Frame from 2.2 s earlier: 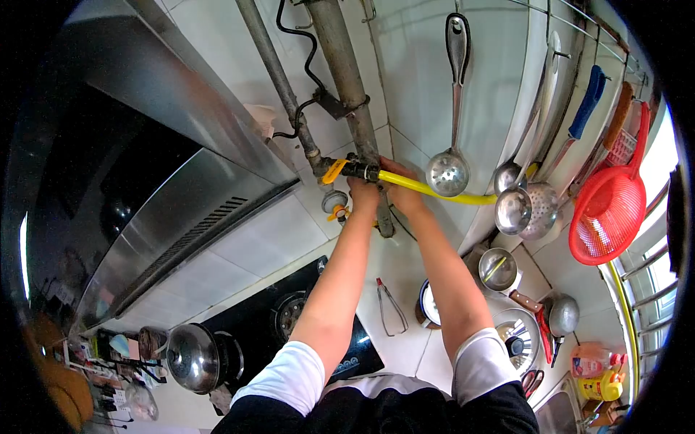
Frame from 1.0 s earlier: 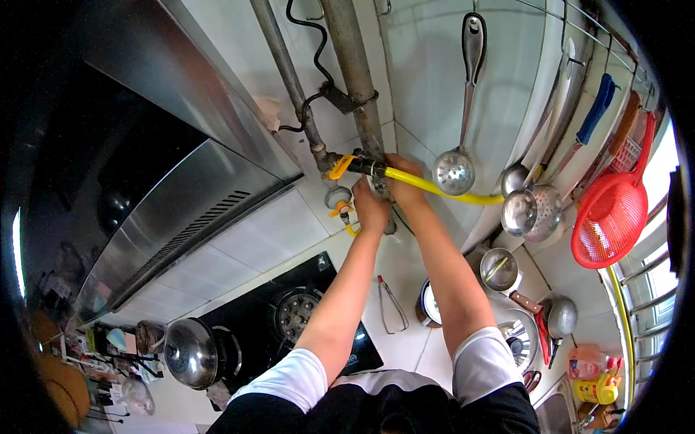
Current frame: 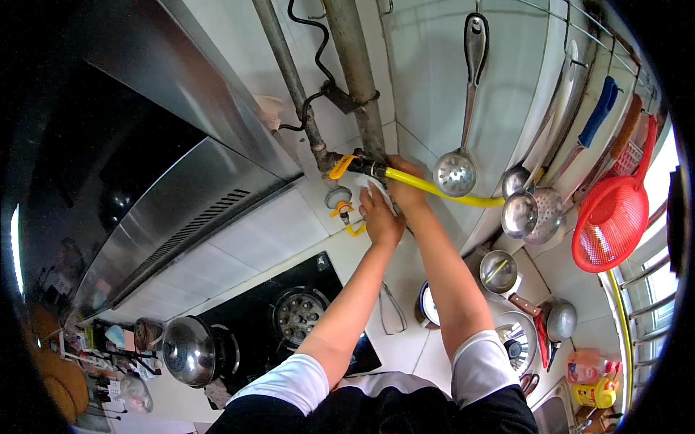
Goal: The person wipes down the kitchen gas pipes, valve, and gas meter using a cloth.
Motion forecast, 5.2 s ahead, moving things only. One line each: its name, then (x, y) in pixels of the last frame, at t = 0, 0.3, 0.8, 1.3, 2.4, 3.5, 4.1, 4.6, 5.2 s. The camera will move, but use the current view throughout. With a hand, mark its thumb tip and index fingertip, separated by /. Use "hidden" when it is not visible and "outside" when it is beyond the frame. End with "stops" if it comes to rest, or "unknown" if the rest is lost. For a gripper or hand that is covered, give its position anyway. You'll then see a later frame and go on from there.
small white wiping cloth: (376, 189) (374, 183) (377, 197) (376, 181) (372, 256) (385, 205) (389, 221) (388, 223) (380, 217)
left hand: (400, 213)/(370, 182) (388, 196)/(363, 172) (382, 224)/(381, 207) (394, 206)/(380, 185) (378, 267)/(370, 251) (376, 276)/(378, 264) (371, 270)/(373, 260) (372, 266)/(373, 254) (370, 229)/(363, 216)
right hand: (388, 170)/(384, 157) (388, 170)/(384, 157) (386, 169)/(384, 160) (386, 167)/(384, 158) (375, 258)/(375, 248) (386, 216)/(393, 198) (388, 229)/(393, 217) (393, 228)/(395, 216) (394, 259)/(394, 244)

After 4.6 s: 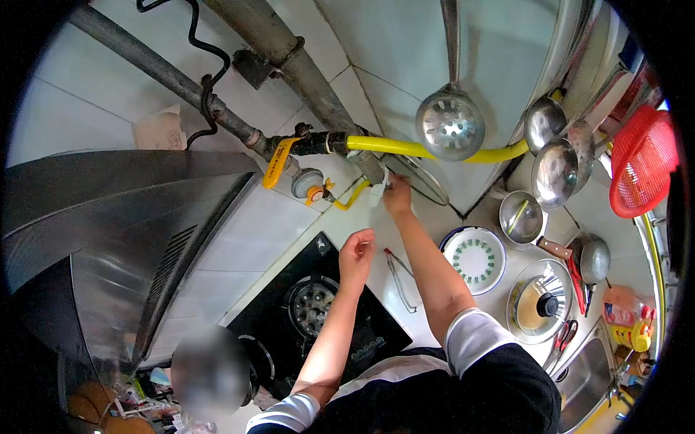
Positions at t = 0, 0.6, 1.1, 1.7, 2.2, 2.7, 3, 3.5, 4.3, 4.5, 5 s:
small white wiping cloth: (381, 184) (369, 183) (366, 167) (369, 171) (379, 188) (364, 167) (365, 172) (386, 205) (370, 203) (366, 202) (353, 212)
left hand: (373, 245)/(371, 231) (360, 201)/(348, 188) (375, 181)/(355, 168) (371, 181)/(351, 163) (374, 186)/(373, 176) (362, 168)/(344, 159) (367, 182)/(351, 164) (393, 216)/(383, 207) (376, 222)/(381, 208) (370, 220)/(372, 204) (361, 229)/(364, 209)
right hand: (388, 189)/(387, 174) (398, 227)/(394, 210) (398, 241)/(405, 222) (402, 240)/(406, 222) (403, 237)/(405, 221) (401, 237)/(403, 219) (402, 236)/(404, 225) (398, 242)/(403, 222) (402, 240)/(403, 225) (391, 245)/(404, 219) (406, 243)/(402, 223)

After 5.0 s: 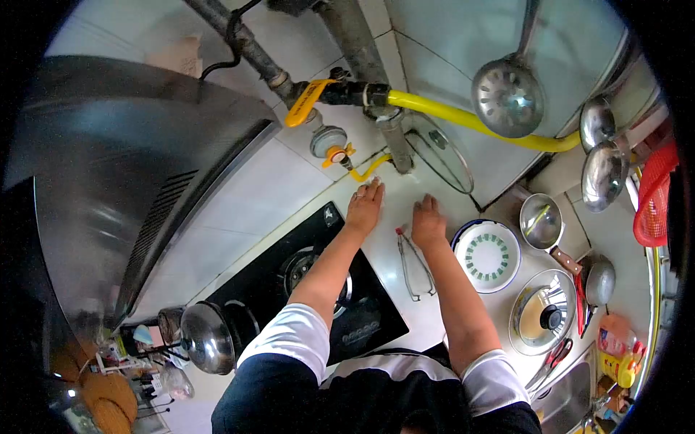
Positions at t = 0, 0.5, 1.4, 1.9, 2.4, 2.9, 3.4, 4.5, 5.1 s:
small white wiping cloth: (368, 184) (342, 189) (358, 161) (366, 158) (365, 155) (369, 169) (372, 182) (380, 229) (364, 133)
left hand: (375, 204)/(380, 184) (341, 196)/(341, 184) (357, 181)/(366, 164) (360, 178)/(369, 163) (356, 169)/(372, 159) (350, 160)/(361, 147) (367, 204)/(377, 187) (362, 242)/(361, 225) (322, 159)/(308, 140)
right hand: (419, 225)/(418, 204) (422, 226)/(420, 202) (421, 227)/(419, 204) (421, 227)/(418, 203) (421, 227)/(419, 204) (421, 226)/(419, 203) (419, 227)/(418, 203) (386, 232)/(385, 210) (351, 140)/(354, 124)

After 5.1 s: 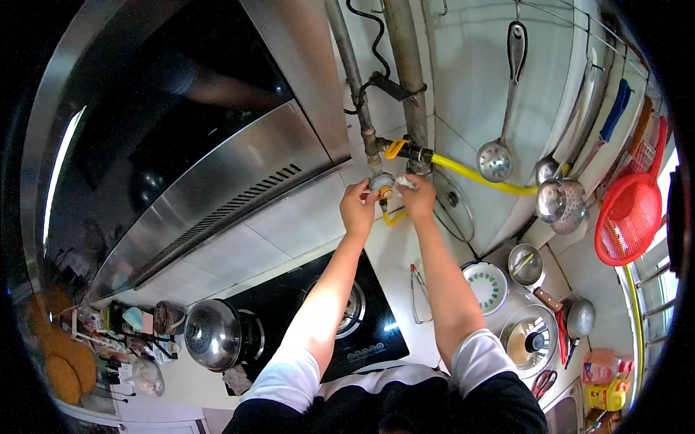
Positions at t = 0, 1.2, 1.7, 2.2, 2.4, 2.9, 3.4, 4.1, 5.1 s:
small white wiping cloth: (405, 182) (398, 181) (398, 184) (377, 181) (392, 179) (363, 197) (371, 197) (379, 192) (396, 196)
left hand: (375, 194)/(367, 179) (374, 194)/(368, 179) (375, 194)/(369, 179) (374, 194)/(367, 179) (373, 199)/(368, 182) (362, 205)/(357, 188) (370, 206)/(372, 189) (371, 197)/(379, 184) (379, 207)/(379, 193)
right hand: (396, 185)/(399, 175) (394, 183)/(394, 174) (393, 186)/(392, 184) (388, 181)/(384, 171) (391, 184)/(390, 174) (394, 201)/(389, 198) (400, 203)/(394, 182) (402, 206)/(399, 190) (398, 202)/(399, 189)

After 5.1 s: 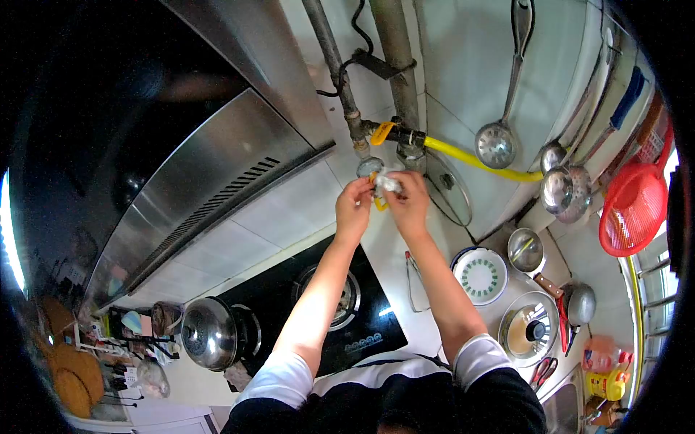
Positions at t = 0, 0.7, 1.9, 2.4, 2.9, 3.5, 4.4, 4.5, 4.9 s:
small white wiping cloth: (387, 183) (385, 189) (394, 188) (396, 186) (382, 189) (377, 189) (375, 189) (379, 194) (379, 200)
left hand: (369, 195)/(369, 179) (365, 200)/(363, 181) (506, 431)/(525, 412) (458, 401)/(469, 386) (363, 301)/(369, 278) (352, 204)/(350, 188) (358, 196)/(360, 184) (358, 198)/(360, 184) (361, 204)/(362, 189)
right hand: (388, 189)/(390, 176) (395, 191)/(387, 179) (398, 193)/(394, 179) (401, 192)/(398, 179) (383, 193)/(386, 184) (370, 189)/(379, 182) (383, 193)/(387, 181) (385, 199)/(389, 187) (378, 210)/(383, 201)

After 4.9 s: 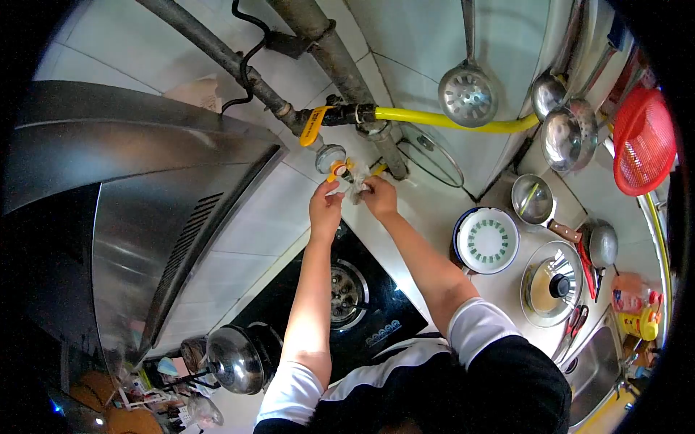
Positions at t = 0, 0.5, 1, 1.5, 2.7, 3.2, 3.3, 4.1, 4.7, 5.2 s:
left hand: (336, 196)/(333, 178) (337, 206)/(334, 188) (368, 229)/(366, 229) unknown
right hand: (360, 193)/(362, 182) (358, 184)/(364, 177) (357, 188)/(358, 177) (354, 188)/(355, 174) (362, 187)/(364, 174) (352, 178)/(356, 164) (346, 182)/(348, 171) (349, 185)/(354, 173) (351, 186)/(356, 179) (349, 186)/(357, 181)

